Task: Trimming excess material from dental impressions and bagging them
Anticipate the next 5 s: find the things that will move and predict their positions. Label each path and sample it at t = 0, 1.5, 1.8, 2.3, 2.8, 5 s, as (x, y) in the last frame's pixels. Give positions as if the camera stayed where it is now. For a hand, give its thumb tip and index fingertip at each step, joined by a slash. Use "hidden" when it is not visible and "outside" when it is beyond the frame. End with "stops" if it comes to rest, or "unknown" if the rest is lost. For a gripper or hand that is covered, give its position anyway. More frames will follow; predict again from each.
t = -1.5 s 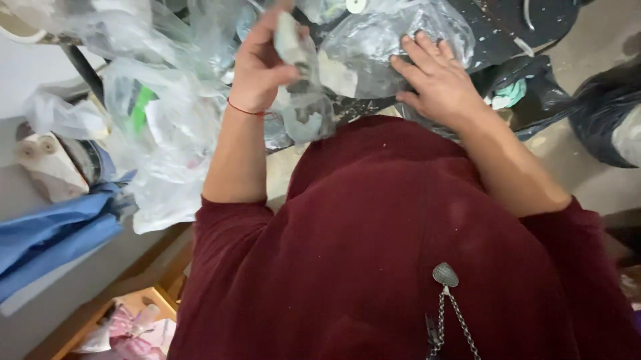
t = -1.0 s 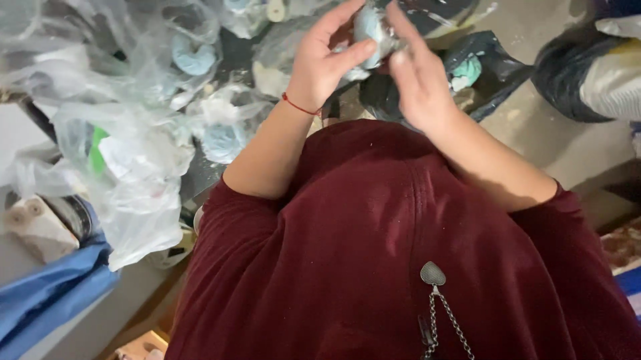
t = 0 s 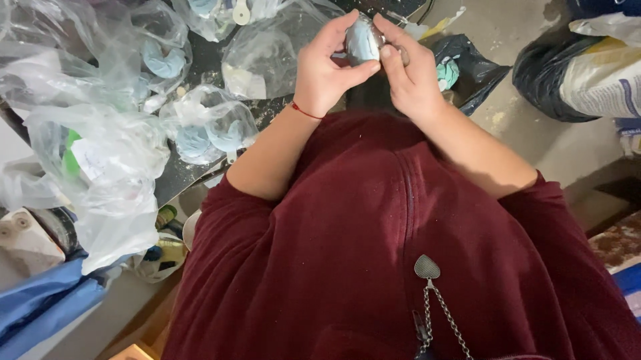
light blue dental cast with rough edges: (363, 40) (379, 54) (447, 76) (485, 90) (481, 95) (334, 34)
left hand: (376, 66)/(358, 16) (379, 67)/(390, 34) (441, 86)/(464, 63) (478, 93)/(499, 75) (481, 92)/(485, 80) (334, 40)/(335, 9)
right hand: (386, 49)/(380, 20) (414, 39)/(412, 18) (474, 76)/(474, 51) (511, 96)/(516, 79) (501, 76)/(501, 88) (452, 33)/(445, 27)

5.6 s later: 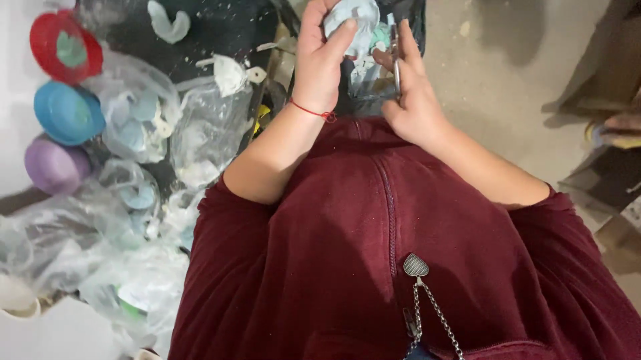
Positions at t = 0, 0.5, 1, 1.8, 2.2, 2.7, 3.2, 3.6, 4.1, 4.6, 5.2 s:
light blue dental cast with rough edges: (353, 22) (383, 44) (369, 54) (378, 63) (375, 67) (372, 68) (370, 73) (371, 62) (371, 55) (372, 62) (367, 43)
metal cutting pliers: (396, 62) (413, 60) (402, 62) (411, 67) (408, 72) (405, 68) (403, 75) (404, 74) (402, 61) (403, 64) (403, 57)
left hand: (351, 25)/(344, 8) (384, 49)/(383, 27) (369, 59)/(372, 37) (373, 66)/(384, 50) (367, 65)/(377, 48) (365, 67)/(375, 39) (362, 71)/(379, 42) (364, 65)/(367, 37) (377, 61)/(371, 49) (375, 71)/(377, 55) (370, 46)/(371, 33)
right hand: (394, 99)/(374, 52) (408, 103)/(400, 64) (414, 100)/(408, 89) (428, 106)/(402, 84) (426, 111)/(398, 89) (421, 109)/(405, 93) (419, 112)/(393, 89) (417, 106)/(396, 97) (415, 104)/(397, 86) (414, 106)/(395, 84) (414, 98)/(389, 78)

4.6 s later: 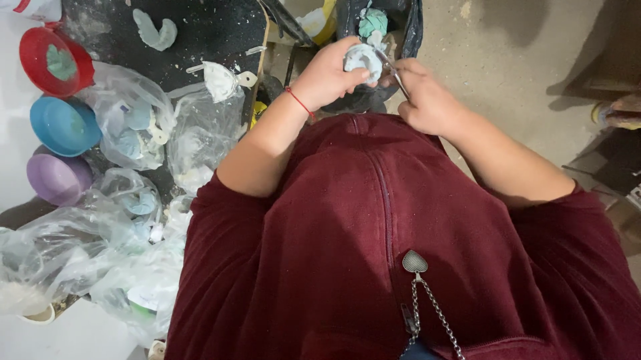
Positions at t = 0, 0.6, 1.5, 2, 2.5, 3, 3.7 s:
light blue dental cast with rough edges: (363, 62) (356, 44) (361, 56) (364, 68) (357, 41) (358, 51) (365, 70)
metal cutting pliers: (392, 69) (391, 62) (393, 60) (388, 63) (392, 53) (397, 48) (394, 61)
left hand: (366, 72)/(367, 55) (360, 47)/(359, 33) (363, 58)/(362, 49) (366, 77)/(349, 70) (355, 50)/(363, 32) (358, 55)/(368, 36) (360, 68)/(368, 45)
right hand: (407, 106)/(387, 84) (407, 98)/(381, 77) (415, 94)/(388, 74) (415, 92)/(400, 79) (410, 86)/(386, 72) (421, 82)/(408, 60) (422, 84)/(406, 71)

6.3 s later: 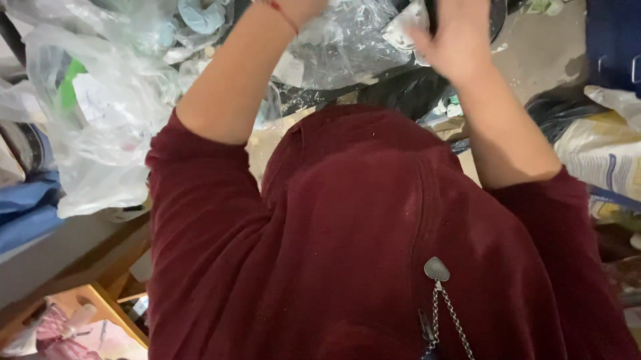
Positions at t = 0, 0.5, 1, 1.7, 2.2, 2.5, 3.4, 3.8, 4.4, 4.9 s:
clear plastic bag with paper label: (340, 45) (346, 61) (351, 79) (338, 42) (343, 55) (340, 52) (353, 27) (336, 34) (317, 32) (425, 95)
metal impression tray with white plaster: (405, 28) (432, 17) (429, 14) (425, 10) stops

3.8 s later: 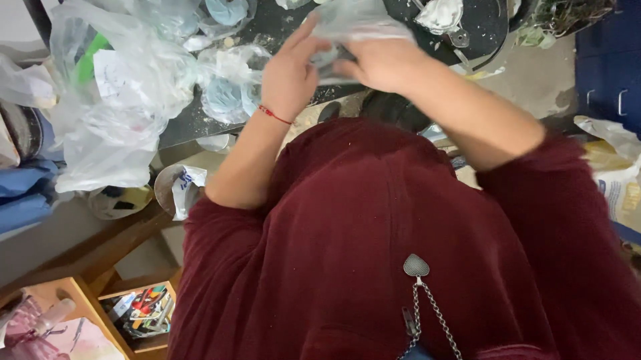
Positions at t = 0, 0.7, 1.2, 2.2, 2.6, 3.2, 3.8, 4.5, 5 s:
clear plastic bag with paper label: (356, 35) (338, 32) (440, 91) (581, 336) outside outside outside hidden hidden
left hand: (304, 70)/(326, 54) (300, 28)/(277, 40) (421, 143)/(460, 97) (593, 336)/(602, 338) outside outside outside unknown
right hand: (324, 69)/(324, 40) (383, 46)/(391, 53) (423, 139)/(413, 134) (588, 338)/(624, 323) outside outside outside outside outside

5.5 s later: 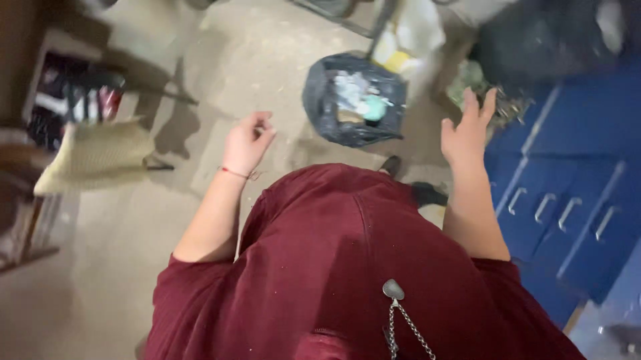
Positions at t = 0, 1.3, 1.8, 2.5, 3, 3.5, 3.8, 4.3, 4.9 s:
metal impression tray with white plaster: hidden outside outside outside outside (340, 2) (347, 91) (348, 73) (346, 88)
small dark-handled knife: hidden hidden outside outside outside (360, 120) (351, 125) hidden hidden
bin with black liner: (356, 100) (356, 100) (356, 100) (356, 100) (356, 100) (356, 100) (343, 103) (337, 118) (339, 115)
left hand: (271, 132)/(271, 118) outside outside outside outside (344, 6)/(341, 21) (350, 98)/(340, 94) (350, 82)/(339, 77) (349, 96)/(339, 92)
right hand: (449, 118)/(469, 90) outside outside outside (352, 0)/outside (354, 121)/(368, 114) (336, 136)/(343, 132) (326, 169)/(332, 172) (322, 151)/(317, 153)

